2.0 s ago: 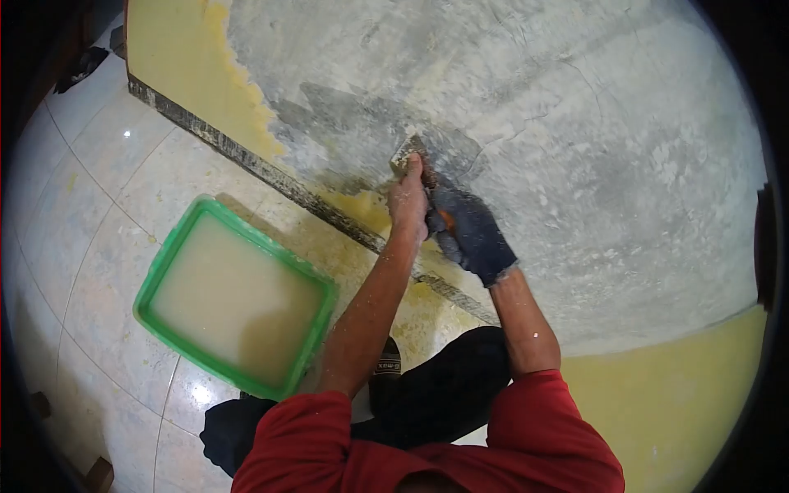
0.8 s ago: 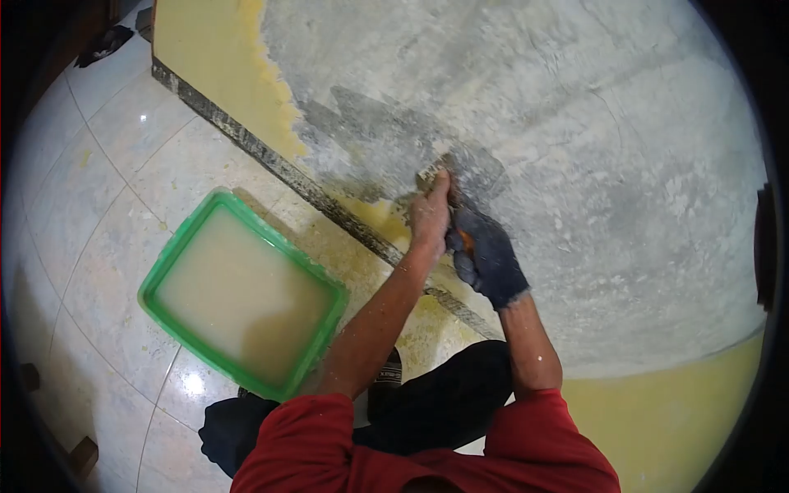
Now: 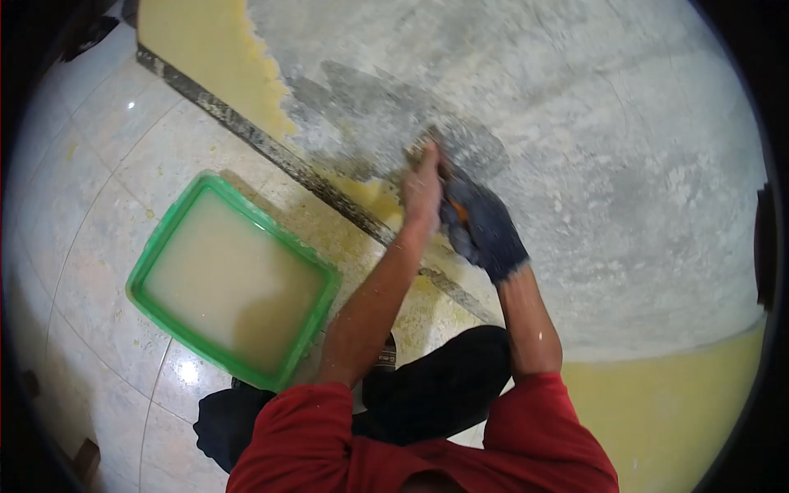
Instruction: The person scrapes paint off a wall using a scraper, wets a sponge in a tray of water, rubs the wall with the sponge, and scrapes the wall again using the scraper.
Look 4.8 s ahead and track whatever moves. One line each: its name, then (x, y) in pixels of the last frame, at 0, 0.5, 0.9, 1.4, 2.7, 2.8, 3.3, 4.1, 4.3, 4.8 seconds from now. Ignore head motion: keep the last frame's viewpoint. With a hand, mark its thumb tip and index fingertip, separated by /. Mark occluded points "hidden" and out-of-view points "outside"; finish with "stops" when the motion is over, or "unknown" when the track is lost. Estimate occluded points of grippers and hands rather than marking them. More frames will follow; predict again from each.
metal paint scraper with orange handle: (443, 175) (449, 186) (445, 180) (441, 177) (445, 179) (450, 177) (467, 185) (461, 189) (458, 187) (448, 195)
grey cloth-like sponge with orange trim: hidden hidden hidden hidden hidden (445, 211) (428, 216) (408, 199) (399, 204) (410, 182)
left hand: (430, 144)/(442, 167) (434, 149)/(447, 171) (433, 151)/(448, 171) (432, 148)/(445, 168) (427, 146)/(433, 169) (417, 156)/(433, 173) (389, 196)/(422, 201) (376, 182)/(399, 177) (358, 179)/(386, 178) (386, 167)/(399, 158)
right hand: (461, 187)/(452, 202) (469, 191)/(455, 202) (458, 194)/(451, 204) (459, 192)/(447, 200) (453, 197)/(445, 203) (458, 201)/(451, 194) (470, 211)/(461, 203) (472, 207)/(464, 231) (471, 202)/(461, 226) (459, 216)/(456, 238)

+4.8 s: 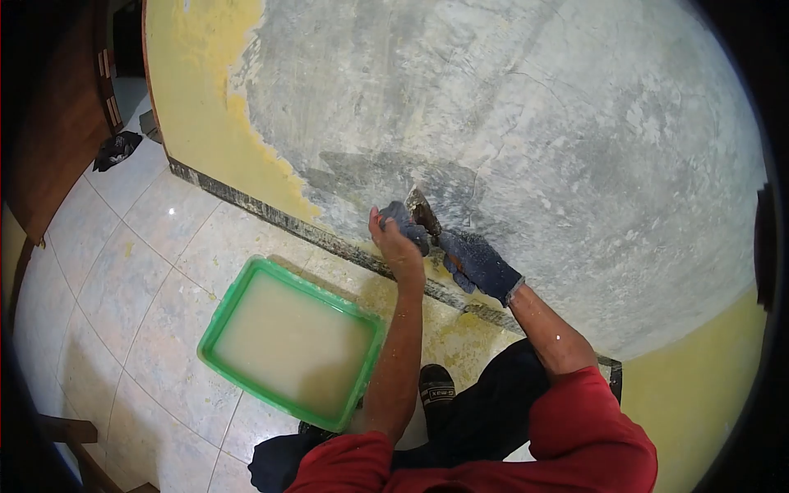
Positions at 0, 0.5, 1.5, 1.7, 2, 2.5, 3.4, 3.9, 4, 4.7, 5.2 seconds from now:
metal paint scraper with orange handle: (433, 227) (465, 253) (477, 282) (467, 285) (453, 293) (431, 295) (394, 300) (413, 292) (426, 295) (499, 322) (506, 326)
grey cloth-like sponge with orange trim: (406, 227) (373, 236) (314, 309) (332, 328) (337, 354) (331, 343) (315, 346) (315, 340) (311, 324) (404, 146) (387, 156)
left hand: (383, 220)/(393, 211) (353, 225)/(363, 223) (330, 321)/(319, 309) (336, 348)/(331, 321) (333, 363)/(338, 343) (352, 337)/(337, 339) (331, 336)/(320, 341) (325, 324)/(319, 333) (314, 307)/(308, 314) (414, 155)/(393, 148) (393, 155)/(374, 154)
right hand: (446, 240)/(451, 259) (476, 265)/(476, 269) (478, 294)/(476, 275) (465, 297)/(465, 280) (452, 304)/(454, 292) (439, 306)/(448, 298) (399, 314)/(412, 303) (420, 309)/(431, 299) (434, 315)/(444, 305) (515, 339)/(506, 320) (519, 338)/(509, 324)

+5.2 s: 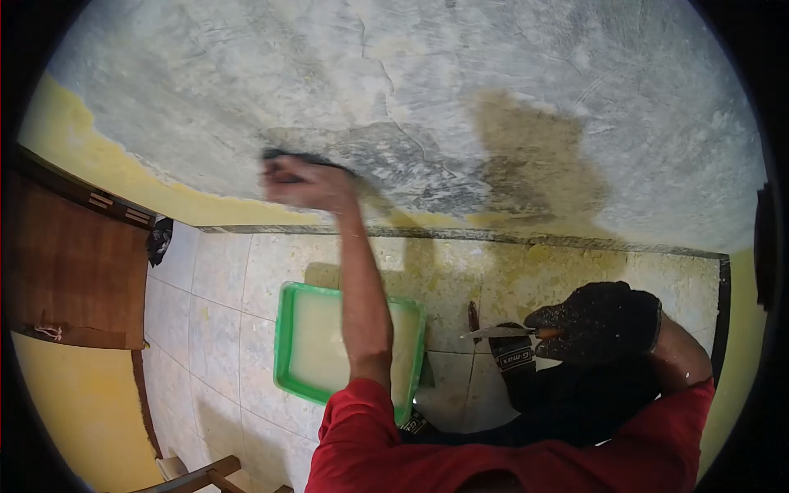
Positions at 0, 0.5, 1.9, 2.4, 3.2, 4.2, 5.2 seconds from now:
metal paint scraper with orange handle: (528, 332) (519, 327) (492, 309) (511, 340) (436, 249) (419, 231) (417, 228)
grey cloth-like sponge with orange trim: (291, 164) (320, 211) (365, 212) (374, 220) (474, 284) (470, 266) (464, 269)
left hand: (293, 161)/(278, 172) (319, 203)/(315, 211) (351, 214)/(361, 215) (371, 219)/(378, 224) (440, 256)/(464, 251) (415, 224)/(441, 207) (417, 223)/(437, 212)
right hand: (545, 353)/(536, 323) (537, 355)/(529, 325) (487, 328)/(487, 301) (510, 355)/(502, 323) (452, 263)/(450, 247) (428, 258)/(428, 252) (429, 258)/(425, 248)

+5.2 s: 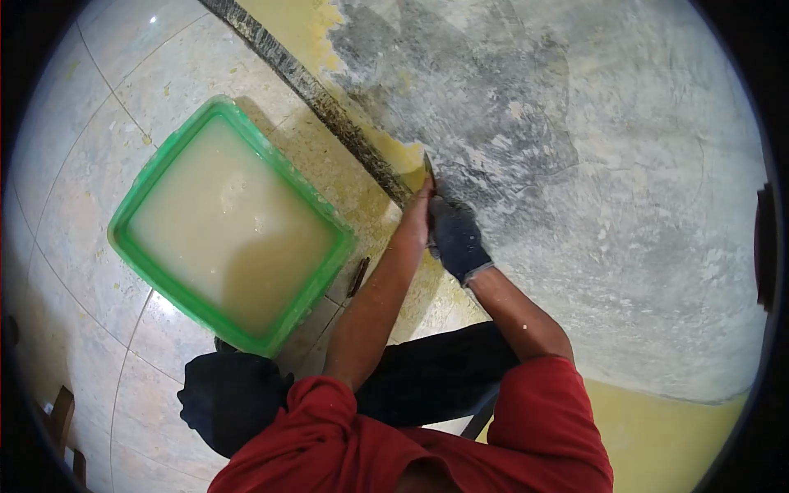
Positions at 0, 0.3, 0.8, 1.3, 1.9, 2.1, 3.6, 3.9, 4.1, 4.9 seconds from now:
metal paint scraper with orange handle: (432, 181) (427, 178) (420, 170) (443, 189) (433, 187) (438, 190) (434, 182) (428, 181) (424, 182) (449, 196)
grey cloth-like sponge with orange trim: (433, 242) (426, 240) (437, 243) (446, 246) (433, 245) (442, 252) (436, 244) (434, 241) (429, 241) (448, 257)
left hand: (430, 175)/(448, 183) (427, 172)/(443, 184) (417, 162)/(433, 172) (429, 173)/(445, 185) (424, 172)/(441, 187) (437, 188)/(459, 201) (432, 177)/(452, 194) (425, 175)/(442, 191) (429, 177)/(446, 193) (446, 191)/(461, 206)
right hand: (434, 217)/(431, 204) (433, 211)/(429, 215) (426, 200)/(422, 198) (434, 230)/(436, 219) (435, 218)/(434, 215) (440, 222)/(436, 217) (427, 209)/(423, 202) (422, 205)/(418, 202) (426, 197)/(419, 196) (446, 215)/(442, 207)

